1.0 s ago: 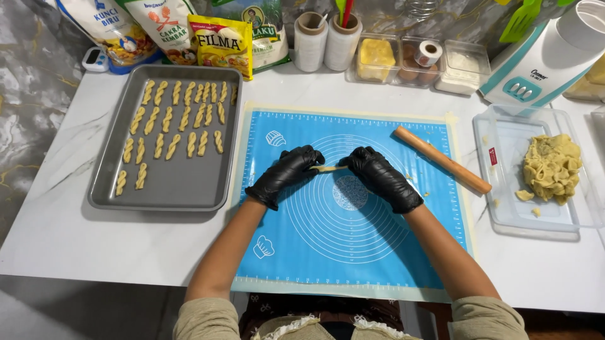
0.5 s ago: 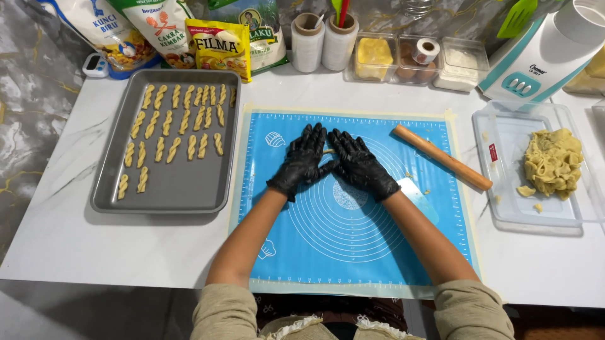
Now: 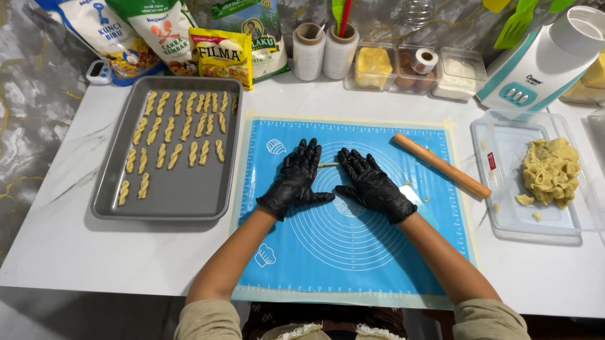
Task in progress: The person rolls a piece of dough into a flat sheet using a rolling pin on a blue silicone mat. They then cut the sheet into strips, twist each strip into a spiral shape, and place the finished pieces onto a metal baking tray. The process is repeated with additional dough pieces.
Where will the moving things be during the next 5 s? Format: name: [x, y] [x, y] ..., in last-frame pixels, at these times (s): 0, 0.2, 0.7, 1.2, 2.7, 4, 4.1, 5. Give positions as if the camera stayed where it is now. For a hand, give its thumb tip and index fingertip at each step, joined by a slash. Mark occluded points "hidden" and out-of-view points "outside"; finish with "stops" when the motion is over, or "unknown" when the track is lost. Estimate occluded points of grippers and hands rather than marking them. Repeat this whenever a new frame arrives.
small dough strip: [328, 164] hidden hidden hidden [329, 146] [323, 164] [331, 165] [313, 180]
left hand: [336, 205]/[324, 151] [334, 203]/[328, 150] [338, 207]/[328, 154] [336, 209]/[328, 155] [322, 172]/[328, 164] [332, 172]/[331, 147] [327, 165]/[331, 159] [308, 166]/[303, 174]
right hand: [335, 193]/[336, 158] [330, 188]/[328, 155] [328, 194]/[330, 157] [328, 195]/[332, 156] [330, 140]/[323, 130] [330, 160]/[330, 156] [333, 164]/[333, 156] [323, 196]/[319, 191]

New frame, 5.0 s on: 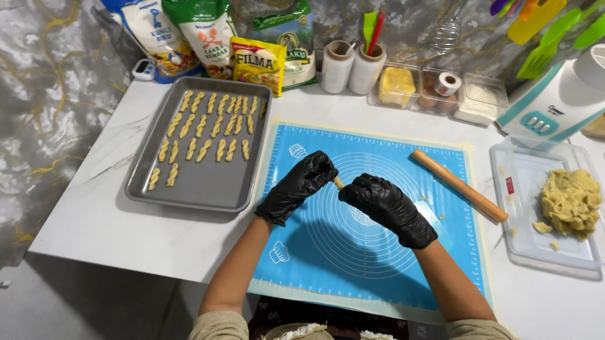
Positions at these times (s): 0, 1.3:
small dough strip: [338, 183] [208, 169]
left hand: [334, 171]/[329, 177] [352, 206]/[358, 179]
right hand: [345, 201]/[342, 196] [365, 216]/[372, 181]

